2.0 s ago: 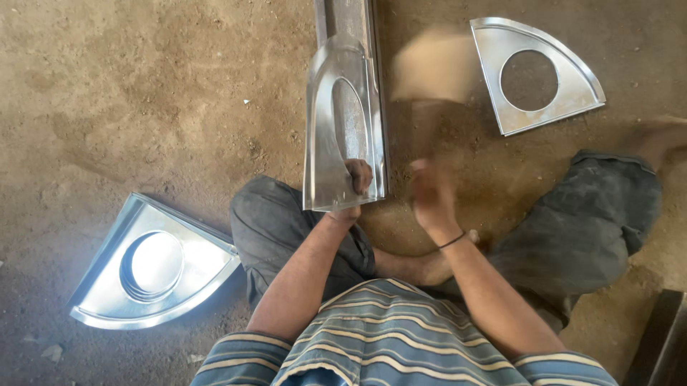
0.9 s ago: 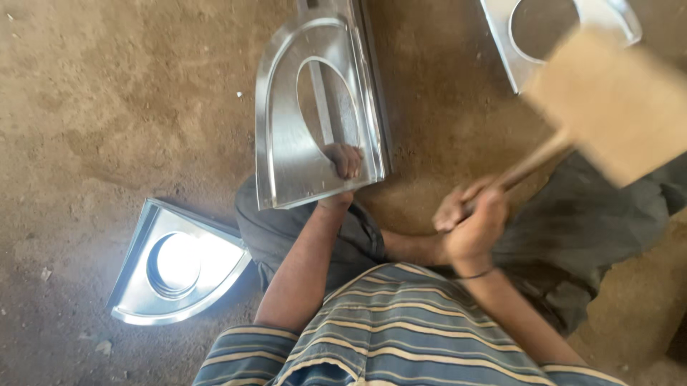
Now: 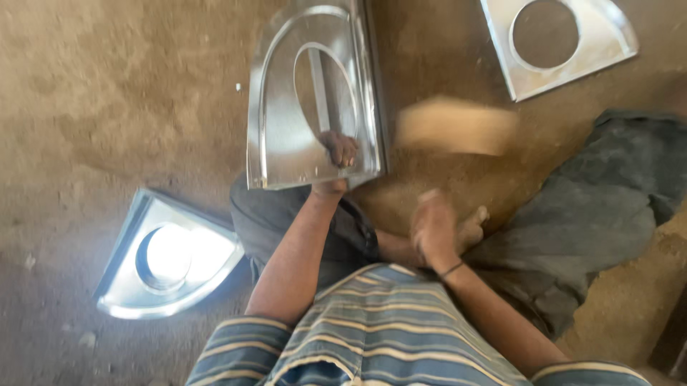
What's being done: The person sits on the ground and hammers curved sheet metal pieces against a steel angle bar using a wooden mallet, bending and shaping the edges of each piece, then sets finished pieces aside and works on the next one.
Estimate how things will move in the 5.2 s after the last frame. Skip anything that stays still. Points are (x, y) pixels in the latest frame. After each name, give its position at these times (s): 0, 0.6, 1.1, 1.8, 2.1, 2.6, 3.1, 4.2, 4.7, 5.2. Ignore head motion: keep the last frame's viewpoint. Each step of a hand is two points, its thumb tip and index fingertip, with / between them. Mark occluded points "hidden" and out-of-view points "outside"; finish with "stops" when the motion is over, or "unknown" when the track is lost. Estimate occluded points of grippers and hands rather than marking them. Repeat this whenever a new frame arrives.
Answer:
wooden mallet: (453, 135) (435, 146) (463, 126) (422, 94) (417, 99) (609, 48) (421, 86) (518, 59) (437, 35) (407, 25)
quarter-circle sheet metal piece with round hole: (313, 101) (318, 89) (322, 91) (318, 94) (320, 96) (321, 107) (320, 109) (313, 117) stops
left hand: (324, 141)/(334, 158) (324, 131)/(340, 150) (331, 130)/(344, 148) (331, 140)/(343, 154) (327, 144)/(343, 157) (324, 144)/(343, 164) (324, 151)/(340, 171) (319, 155)/(336, 173) stops
right hand: (451, 192)/(435, 207) (425, 201)/(428, 211) (478, 205)/(442, 197) (432, 145)/(427, 155) (436, 157)/(435, 158) (500, 133)/(475, 146) (418, 153)/(417, 156) (449, 122)/(435, 143) (413, 101)/(415, 112) (407, 90)/(416, 96)

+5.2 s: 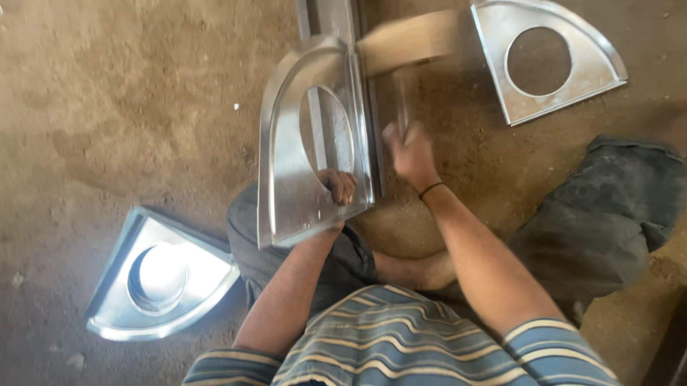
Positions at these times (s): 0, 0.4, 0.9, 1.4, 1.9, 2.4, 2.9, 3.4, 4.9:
wooden mallet: (407, 51) (417, 86) (407, 89) (473, 51) (486, 118) (429, 145) (456, 163) (472, 162) (430, 180)
quarter-circle sheet metal piece with round hole: (315, 143) (317, 141) (315, 139) (316, 140) (316, 137) (318, 124) (317, 111) (318, 110) (287, 202)
left hand: (322, 186)/(335, 198) (324, 185)/(335, 199) (321, 182)/(336, 195) (322, 185)/(335, 196) (319, 177)/(335, 192) (320, 161)/(332, 176) (326, 147)/(333, 166) (321, 140)/(330, 158) (288, 115)/(305, 120)
right hand: (406, 114)/(415, 120) (398, 154)/(406, 166) (402, 156)/(408, 162) (407, 123)/(416, 129) (425, 184)/(429, 191) (404, 210)/(417, 213) (407, 227)/(421, 227) (409, 231)/(420, 235) (366, 238)/(355, 231)

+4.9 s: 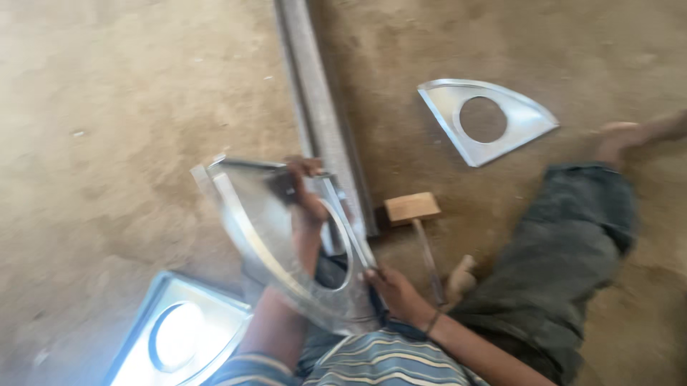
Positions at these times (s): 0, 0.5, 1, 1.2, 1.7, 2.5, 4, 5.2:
wooden mallet: (414, 213) (412, 213) (418, 191) (400, 195) (372, 188) (509, 135) (368, 136) (364, 141)
quarter-circle sheet metal piece with round hole: (295, 241) (331, 220) (333, 228) (331, 227) (327, 227) (323, 228) (327, 207) (312, 152)
left hand: (292, 166)/(305, 171) (334, 156)/(346, 159) (337, 167)/(348, 157) (337, 165)/(347, 155) (331, 169)/(341, 173) (333, 169)/(340, 173) (334, 146)/(340, 154) (304, 176)/(320, 176)
right hand: (368, 272)/(359, 269) (412, 263)/(424, 250) (415, 270)/(423, 271) (413, 266)/(417, 274) (394, 246)/(397, 256) (471, 223)/(453, 236) (364, 211)/(372, 207) (366, 214)/(373, 211)

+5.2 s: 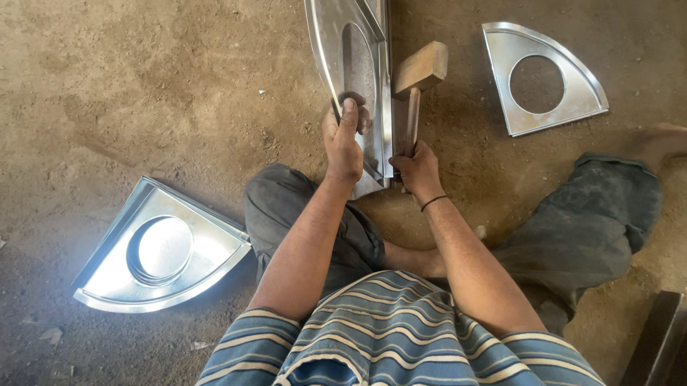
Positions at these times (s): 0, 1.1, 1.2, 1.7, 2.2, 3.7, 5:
wooden mallet: (419, 75) (619, 143) (634, 224) (438, 174) (432, 175) (454, 129) (439, 94)
quarter-circle sheet metal piece with round hole: (355, 73) (358, 91) (359, 89) (360, 80) (354, 82) (364, 84) (347, 76)
left hand: (348, 102)/(363, 105) (362, 104)/(362, 110) (363, 104)/(365, 111) (364, 101)/(365, 105) (354, 97)/(356, 114) (381, 109)/(377, 112) (354, 120)/(355, 124)
right hand: (392, 159)/(401, 158) (530, 239)/(499, 239) (477, 234)/(461, 229) (427, 228)/(420, 248) (431, 213)/(424, 234) (442, 188)/(433, 207) (424, 164)/(429, 181)

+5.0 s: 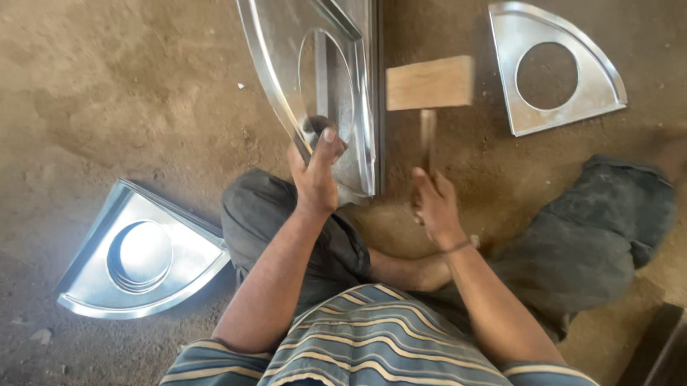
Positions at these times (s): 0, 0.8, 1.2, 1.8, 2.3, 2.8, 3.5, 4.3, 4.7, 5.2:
wooden mallet: (429, 92) (505, 98) (421, 101) (446, 63) (426, 85) (437, 96) (525, 61) (474, 18) (514, 59) (396, 68)
quarter-circle sheet metal piece with round hole: (319, 80) (314, 89) (310, 92) (313, 93) (319, 110) (344, 95) (335, 90) (326, 100) (330, 91) (332, 85)
left hand: (327, 132)/(331, 133) (293, 133)/(321, 128) (293, 138)/(318, 132) (299, 139)/(317, 135) (302, 166)/(323, 152) (342, 141)/(359, 145) (339, 144)/(352, 142) (331, 143)/(347, 144) (338, 146)/(350, 144) (340, 151)/(352, 147)
right hand: (412, 171)/(417, 188) (481, 187)/(470, 189) (422, 156)/(416, 176) (433, 127)/(418, 149) (412, 154)/(404, 175) (430, 185)/(425, 192) (454, 198)/(444, 192) (428, 150)/(415, 161) (426, 158)/(416, 169) (404, 173)/(398, 190)

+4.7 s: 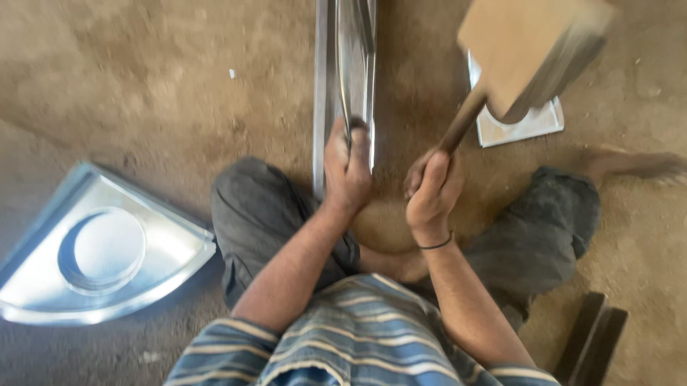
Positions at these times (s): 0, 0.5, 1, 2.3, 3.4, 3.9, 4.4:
wooden mallet: (522, 64) (409, 66) (519, 95) (437, 73) (483, 125) (432, 98) (402, 79)
quarter-circle sheet metal piece with round hole: (356, 77) (360, 71) (361, 79) (360, 82) (347, 88) (346, 80) (344, 77)
left hand: (362, 131)/(366, 132) (365, 136)/(369, 135) (364, 134)/(368, 136) (365, 140)/(365, 138) (333, 153)/(345, 144) stops
right hand: (437, 149)/(423, 161) (409, 165)/(401, 182) (430, 176)/(414, 188) (406, 154)/(403, 158) (426, 168)/(410, 181) (413, 156)/(401, 170) (412, 136)/(402, 152)

